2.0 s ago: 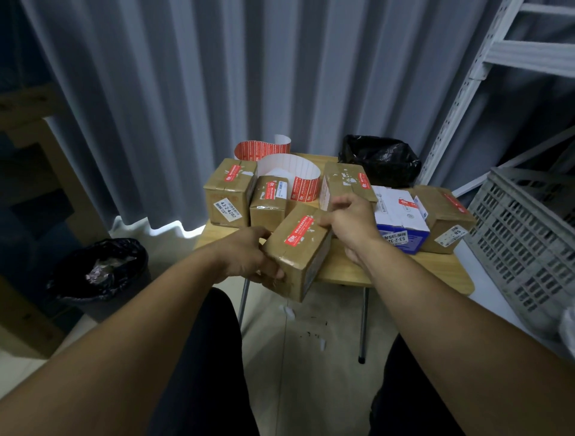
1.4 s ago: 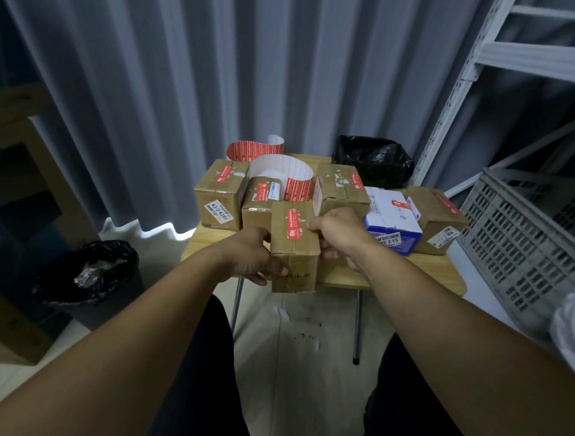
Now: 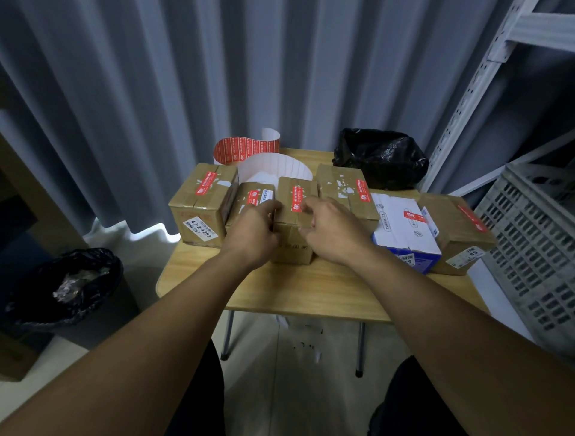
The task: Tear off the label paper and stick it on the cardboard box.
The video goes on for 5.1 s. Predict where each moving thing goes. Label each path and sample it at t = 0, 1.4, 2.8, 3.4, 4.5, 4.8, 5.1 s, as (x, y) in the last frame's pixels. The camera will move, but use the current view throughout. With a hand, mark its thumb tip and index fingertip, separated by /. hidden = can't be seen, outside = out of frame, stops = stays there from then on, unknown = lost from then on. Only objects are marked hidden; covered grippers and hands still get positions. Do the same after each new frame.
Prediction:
small brown cardboard box: (293, 219) (298, 195) stops
large brown cardboard box: (347, 193) (346, 209) (351, 241) (326, 266) (324, 273) stops
torn red label piece: (361, 185) (361, 185) (361, 185) (361, 185) (361, 185) (361, 185) (336, 261)
left hand: (273, 233)/(281, 203) (328, 224)/(323, 176) (289, 232)/(305, 193) (280, 211)/(283, 219) (298, 232)/(301, 223) stops
right hand: (303, 222)/(299, 210) (363, 170)/(352, 164) (384, 184)/(401, 196) (361, 210)/(382, 220) (344, 259)/(349, 260) (344, 255)/(349, 257) (337, 254)/(346, 253)

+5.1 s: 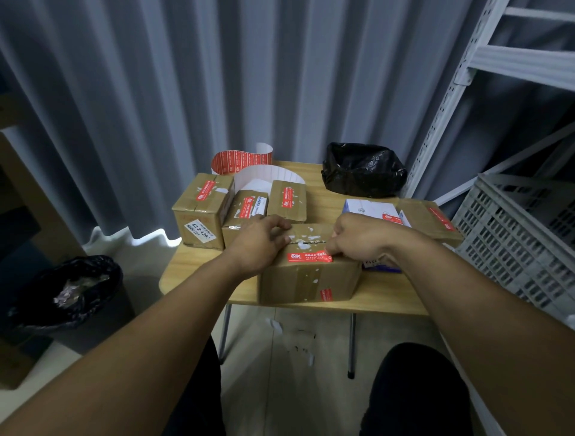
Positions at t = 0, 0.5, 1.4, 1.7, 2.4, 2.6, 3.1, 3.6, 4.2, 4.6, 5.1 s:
torn red label piece: (322, 257) (312, 256) (311, 253) (305, 237) (261, 224) (262, 233) (249, 241) (245, 242) (243, 244) (241, 244) (233, 248)
left hand: (289, 233)/(290, 224) (289, 234)/(289, 224) (290, 235)/(291, 225) (287, 211)/(288, 206) (270, 215)/(265, 221) (278, 225)/(269, 228) (284, 245)/(268, 234) stops
right hand: (321, 247)/(329, 246) (307, 252)/(319, 250) (316, 242)/(318, 244) (318, 233)/(314, 229) (297, 243)/(301, 244) (289, 259)/(298, 263) (290, 258)/(298, 260) stops

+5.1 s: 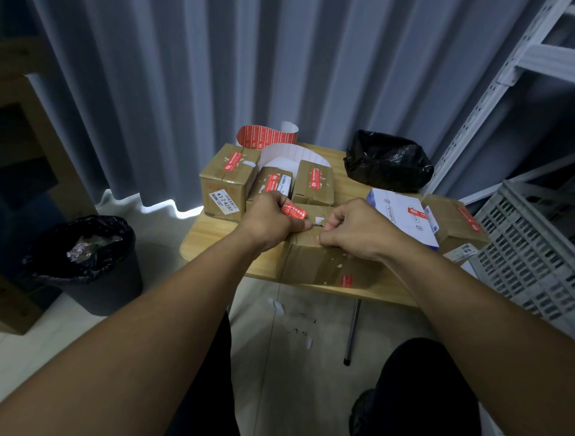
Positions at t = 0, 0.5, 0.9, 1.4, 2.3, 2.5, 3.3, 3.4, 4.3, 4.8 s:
torn red label piece: (325, 238) (325, 238) (325, 238) (325, 238) (325, 238) (325, 238) (328, 240) (328, 240) (338, 235) (342, 231)
right hand: (318, 240)/(323, 240) (325, 239)/(323, 236) (321, 241)/(315, 236) (322, 235)/(316, 230) (318, 234)/(316, 238) (320, 230)/(319, 235) (318, 231)/(316, 240) (319, 231)/(317, 239) (337, 222)/(333, 228) (340, 219)/(337, 225)

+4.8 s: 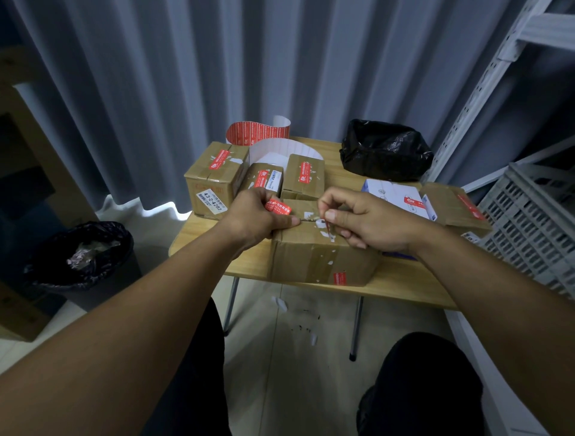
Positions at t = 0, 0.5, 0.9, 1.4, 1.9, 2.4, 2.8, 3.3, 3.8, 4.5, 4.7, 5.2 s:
torn red label piece: (279, 208) (278, 207) (276, 205) (322, 181) (341, 165) (355, 135) (363, 117) (374, 108) (390, 119) (370, 137) (370, 137) hidden
torn red label piece: (329, 227) (331, 225) (334, 212) (330, 171) (342, 163) (355, 133) (363, 116) (374, 108) (390, 119) (370, 137) (370, 137) hidden
strip of red labels on white backing: (270, 146) (270, 146) (270, 146) (270, 146) (270, 146) (270, 146) (270, 146) (270, 146) (270, 146) (271, 136) (272, 135) (311, 123)
left hand: (298, 222)/(286, 209) (299, 222)/(284, 208) (300, 216)/(282, 203) (311, 182)/(320, 184) (336, 160)/(343, 161) (354, 133)/(359, 133) (351, 116)/(356, 114) (350, 115)/(352, 112) (323, 134)/(322, 135) (323, 164)/(313, 160) (318, 148)/(313, 153) (319, 93)/(319, 98)
right hand: (326, 213)/(323, 220) (332, 211)/(328, 217) (335, 198)/(334, 203) (330, 168)/(330, 162) (337, 171)/(333, 156) (358, 139)/(362, 138) (370, 108)/(367, 106) (376, 109)/(379, 114) (404, 123)/(402, 122) (393, 130)/(387, 131) (386, 131)/(381, 133) (335, 130)/(346, 123)

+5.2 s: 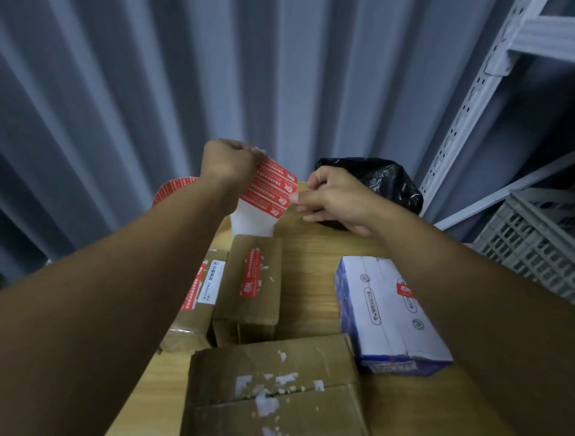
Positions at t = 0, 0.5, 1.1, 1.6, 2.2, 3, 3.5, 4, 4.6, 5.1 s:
strip of red labels on white backing: (254, 196) (260, 208) (268, 208) (260, 204) (223, 232) stops
whole red label sticker: (263, 205) (256, 197) (260, 187) (259, 192) (319, 221) hidden hidden hidden hidden hidden
left hand: (262, 151)/(262, 160) (271, 172)/(259, 173) (265, 168)/(270, 166) (256, 163)/(263, 160) (277, 163)/(278, 179) (230, 378)/(231, 346) (239, 393)/(239, 362) (242, 397)/(240, 364) (246, 395)/(242, 364) (253, 383)/(245, 359)
right hand: (290, 201)/(304, 188) (287, 192)/(288, 180) (290, 186)/(294, 177) (295, 192)/(296, 191) (348, 196)/(354, 197) (296, 357)/(310, 345) (297, 383)/(308, 381) (293, 383)/(307, 393) (295, 386)/(303, 397) (264, 380)/(312, 337)

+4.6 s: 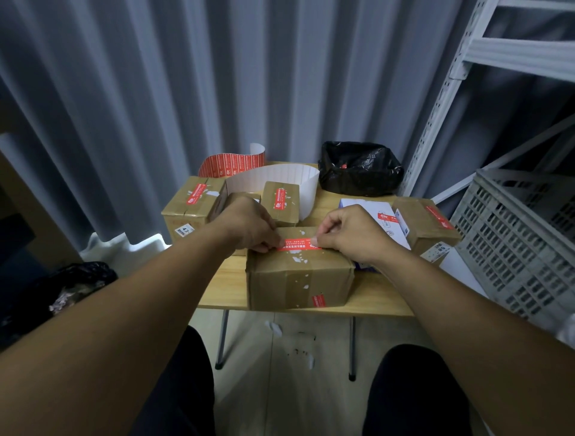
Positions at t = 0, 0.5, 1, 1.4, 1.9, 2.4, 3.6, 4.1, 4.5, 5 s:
left hand: (283, 244)/(279, 233) (287, 239)/(280, 232) (287, 241)/(280, 232) (282, 238)/(280, 233) (255, 227)/(259, 218) (279, 236)/(274, 230) (270, 230)/(270, 228) (260, 253)/(255, 241) (263, 244)/(259, 235) (270, 237)/(259, 239)
right hand: (311, 239)/(316, 239) (295, 228)/(321, 218) (324, 230)/(338, 221) (310, 229)/(333, 217) (278, 233)/(318, 220) (287, 235)/(324, 216) (331, 234)/(339, 223) (338, 250)/(339, 252) (331, 247)/(340, 252) (335, 235)/(340, 249)

